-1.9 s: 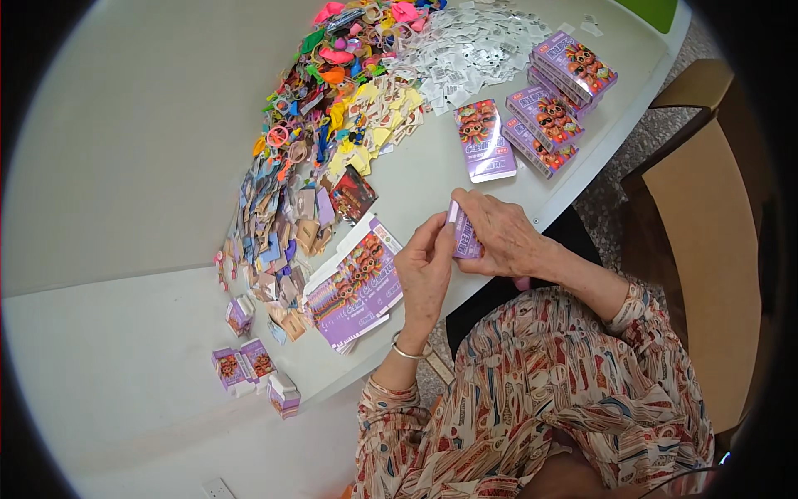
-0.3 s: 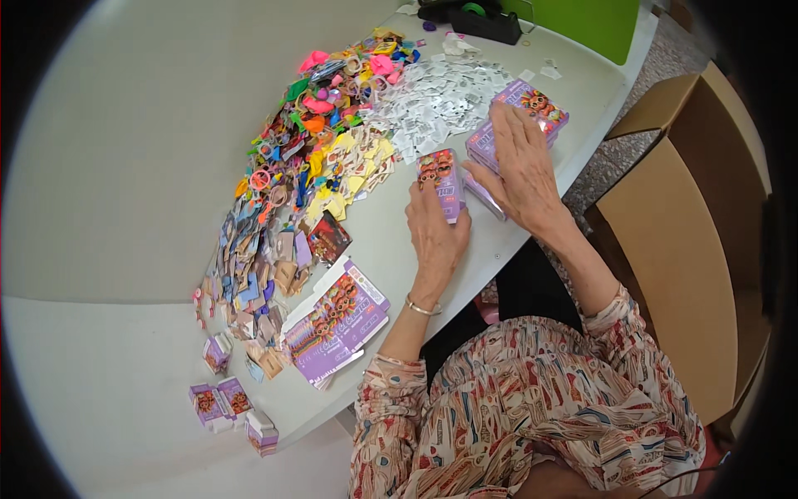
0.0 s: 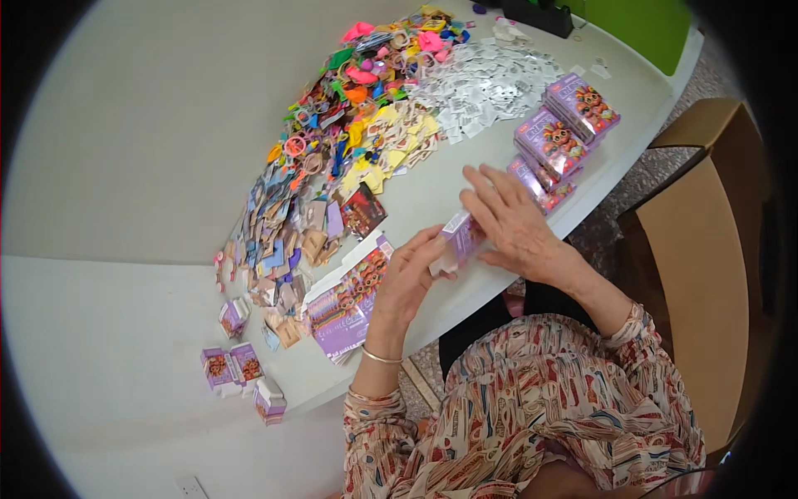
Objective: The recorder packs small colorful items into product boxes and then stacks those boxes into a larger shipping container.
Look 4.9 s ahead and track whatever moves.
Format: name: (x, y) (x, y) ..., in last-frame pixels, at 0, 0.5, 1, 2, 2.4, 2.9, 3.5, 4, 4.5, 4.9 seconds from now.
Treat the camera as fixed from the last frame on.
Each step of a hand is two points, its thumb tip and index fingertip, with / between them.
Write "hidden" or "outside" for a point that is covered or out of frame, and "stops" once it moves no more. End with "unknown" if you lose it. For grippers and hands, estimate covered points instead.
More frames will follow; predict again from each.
small cartoon sticker: hidden hidden (356, 176) (386, 186) (388, 187) (431, 218) hidden hidden hidden hidden
left hand: (433, 234)/(443, 226) (384, 179)/(371, 179) (350, 177)/(348, 177) (375, 190)/(378, 188) (372, 192)/(376, 191) (413, 214)/(415, 197) (372, 174)/(360, 164) (407, 183)/(387, 163) (435, 178)/(427, 164) (454, 132)/(443, 125)
right hand: (486, 250)/(467, 191) (460, 267)/(474, 217) (453, 267)/(472, 222) (465, 249)/(486, 212) (464, 249)/(485, 212) (462, 254)/(480, 214) (460, 249)/(480, 205) (465, 247)/(485, 207) (461, 248)/(481, 208) (459, 250)/(479, 210)

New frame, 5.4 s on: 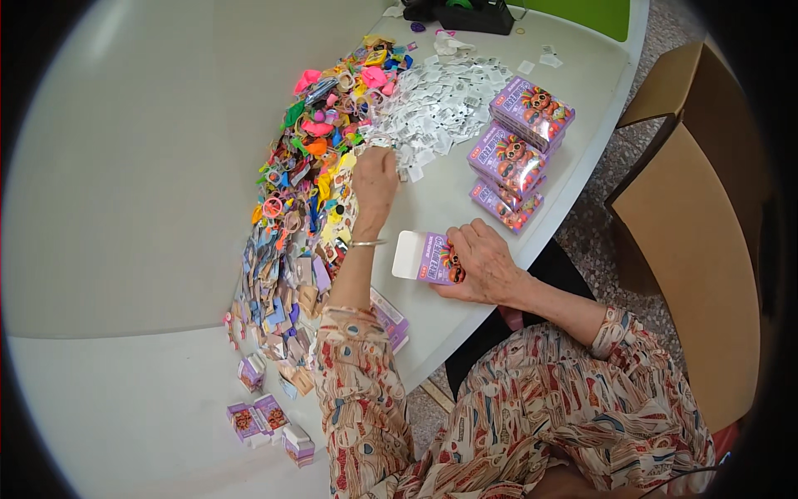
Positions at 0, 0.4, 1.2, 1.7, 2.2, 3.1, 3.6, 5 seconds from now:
left hand: (391, 155)/(388, 157) (366, 216)/(375, 218) (374, 237)/(378, 231) (373, 238)/(378, 231) (337, 258)/(332, 257) (348, 260)/(345, 258) (329, 270)/(319, 272) (348, 266)/(332, 265)

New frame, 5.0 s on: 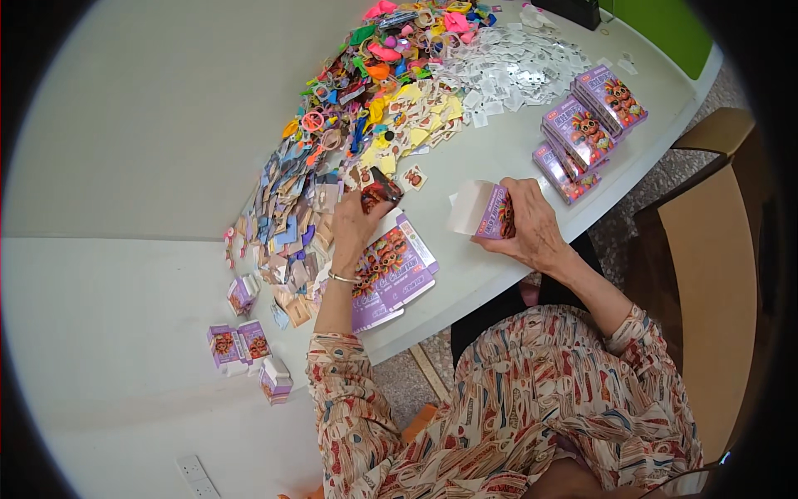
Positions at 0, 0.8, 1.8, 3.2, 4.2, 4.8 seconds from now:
purple printed product box: (497, 212) (462, 189) (493, 208) (477, 219) (479, 216) (482, 249)
dark red and blue foil packet: (380, 191) (422, 197) (448, 219) (465, 182) (478, 175) (464, 204)
small tan packet: hidden hidden hidden (330, 208) (456, 208) (455, 250)
flat purple box blanks: (397, 259) (420, 268) (427, 268) stops
left hand: (375, 201)/(357, 196) (395, 193)/(393, 182) (428, 207)/(428, 209) (315, 212)/(313, 205) (429, 226)/(431, 217) (457, 207)/(459, 191)
right hand: (485, 238)/(501, 183) (454, 207)/(441, 176) (494, 239)/(469, 209) (470, 252)/(482, 195) (472, 245)/(491, 185) (482, 275)/(483, 214)

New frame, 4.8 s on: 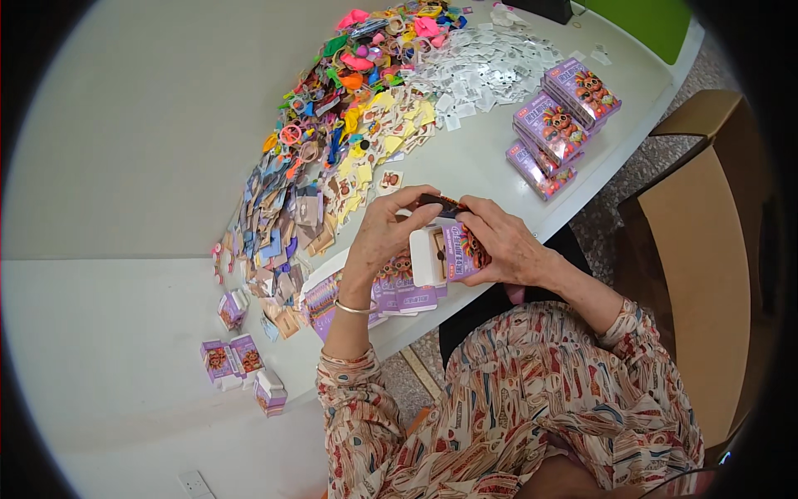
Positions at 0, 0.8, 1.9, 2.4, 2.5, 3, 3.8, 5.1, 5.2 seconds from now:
purple printed product box: (464, 249) (469, 225) (478, 206) (474, 206) (474, 202) (471, 209) (474, 207) (482, 220) (480, 220)
dark red and blue foil packet: (440, 206) (428, 226) (463, 202) (456, 202) hidden hidden hidden hidden hidden
small tan packet: (438, 252) hidden (460, 193) (457, 192) (455, 190) hidden hidden hidden hidden
small teal toy: hidden hidden hidden (324, 137) (381, 155) (452, 195) (460, 190) hidden hidden
left hand: (437, 209)/(438, 193) (406, 228)/(408, 210) (351, 140)/(346, 143) (339, 146)/(340, 144) (371, 156)/(375, 154) (442, 206)/(439, 192) (446, 230)/(428, 200) (472, 232)/(466, 204) (468, 230)/(463, 204)
right hand: (466, 275)/(463, 215) (464, 253)/(473, 194) (466, 232)/(484, 178) (464, 234)/(483, 178) (466, 231)/(487, 177) (459, 234)/(479, 181) (462, 233)/(479, 171) (469, 245)/(482, 182) (469, 245)/(485, 181)

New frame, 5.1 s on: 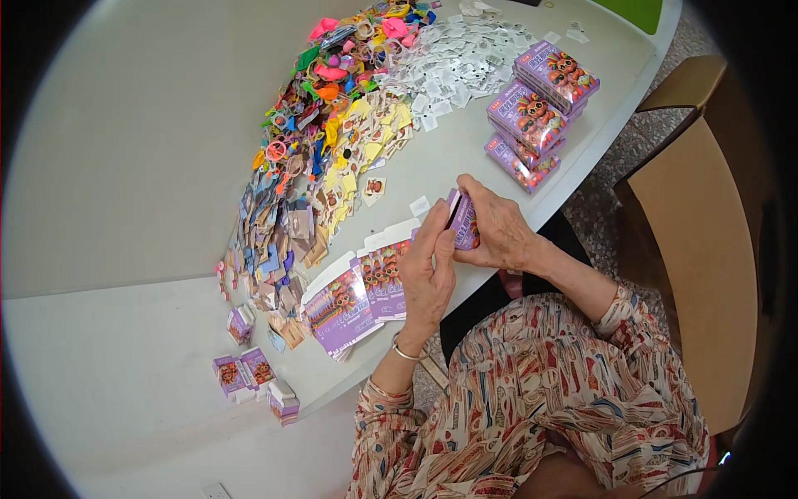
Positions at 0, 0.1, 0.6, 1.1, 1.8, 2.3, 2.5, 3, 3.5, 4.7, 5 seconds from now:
purple printed product box: (463, 221) (461, 221) (466, 224) (474, 218) (479, 218) (458, 226) (464, 227) (467, 218) (459, 208) (459, 215) (460, 218)
left hand: (453, 234)/(444, 206) (449, 232)/(441, 207) (448, 224)/(444, 204) (476, 244)/(462, 210) (472, 241)/(470, 214) (452, 243)/(437, 215) (450, 248)/(440, 215) (459, 226)/(455, 200) (444, 207)/(441, 185) (451, 237)/(445, 208) (448, 237)/(440, 212)
right hand: (454, 246)/(460, 183) (455, 246)/(462, 180) (461, 243)/(460, 181) (465, 246)/(470, 181) (470, 247)/(485, 192) (460, 248)/(463, 194) (463, 246)/(464, 197) (461, 243)/(473, 184) (453, 240)/(462, 173) (454, 243)/(459, 189) (457, 242)/(462, 187)

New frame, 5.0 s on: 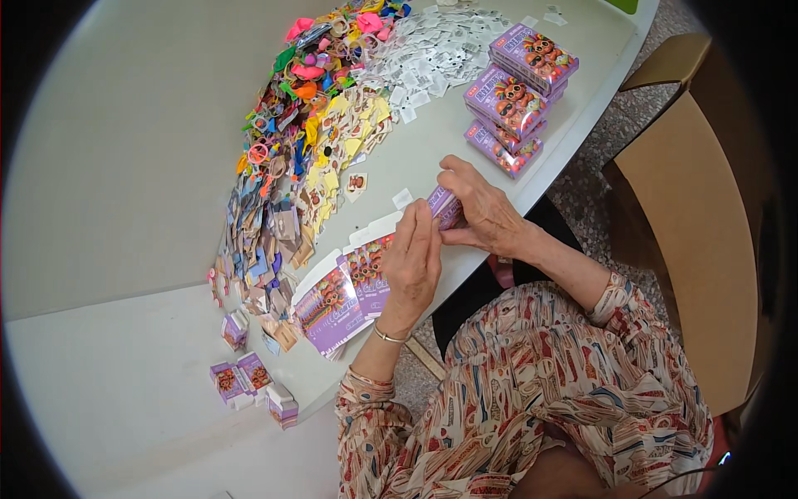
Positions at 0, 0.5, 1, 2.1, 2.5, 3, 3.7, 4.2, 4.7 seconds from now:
purple printed product box: (444, 208) (450, 212) (448, 203) (493, 99) (488, 106) (460, 110) (437, 157) (429, 160) (438, 156)
stack of purple product boxes: (534, 59) (534, 59) (534, 59) (519, 71) (515, 72) (506, 77) (534, 98) (505, 116) (496, 118)
stack of purple product boxes: (504, 131) (504, 131) (504, 131) (520, 124) (512, 128) (443, 96) (422, 143) (439, 150) (464, 143)
left hand: (433, 228)/(423, 203) (437, 231)/(432, 204) (439, 224)/(439, 202) (482, 99)/(493, 115) (495, 92)/(500, 97) (485, 118)/(401, 84) (457, 153)/(400, 135) (460, 161)/(398, 131) (486, 149)/(417, 126)
right hand: (443, 233)/(444, 176) (461, 207)/(451, 186) (462, 214)/(458, 183) (510, 52)/(529, 63) (507, 59)/(518, 61) (515, 97)/(510, 42) (522, 121)/(549, 57) (477, 126)/(522, 76) (476, 130)/(516, 78)

